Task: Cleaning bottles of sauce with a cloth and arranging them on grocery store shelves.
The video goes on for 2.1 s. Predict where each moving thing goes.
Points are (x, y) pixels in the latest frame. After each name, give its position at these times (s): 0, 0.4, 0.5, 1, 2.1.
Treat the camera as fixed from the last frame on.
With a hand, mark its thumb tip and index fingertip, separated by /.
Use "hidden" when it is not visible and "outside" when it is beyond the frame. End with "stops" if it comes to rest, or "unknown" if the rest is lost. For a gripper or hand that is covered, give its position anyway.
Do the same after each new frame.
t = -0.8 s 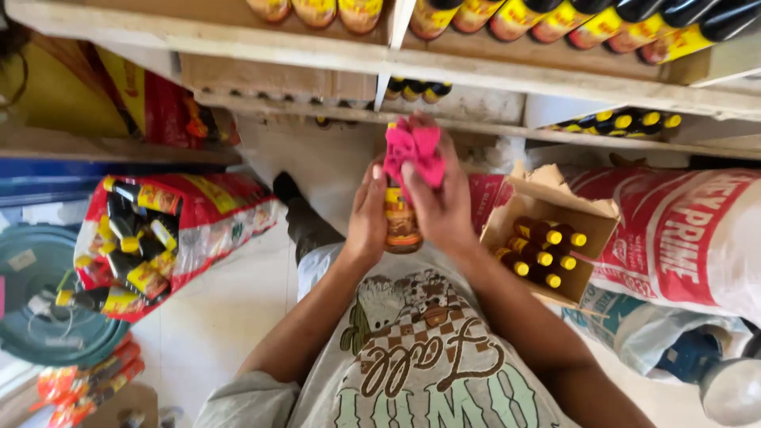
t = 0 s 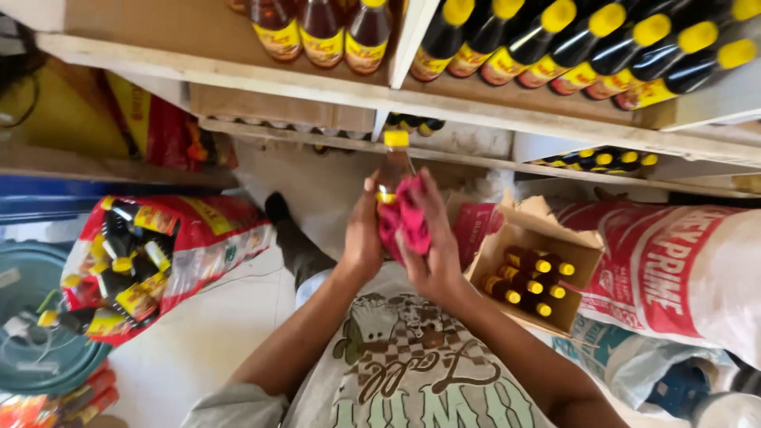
yellow-capped amber sauce bottle: (397, 190) (398, 178) (398, 181) (400, 181) (409, 201)
pink cloth: (405, 220) (406, 208) (403, 222) (419, 207) (443, 152)
left hand: (364, 178)/(387, 165) (367, 172)/(390, 154) (364, 169)/(389, 151) (379, 171)/(393, 152) (394, 185)/(402, 162)
right hand: (403, 226)/(419, 179) (402, 222)/(417, 180) (400, 229)/(412, 185) (411, 216)/(425, 174) (425, 169)/(434, 144)

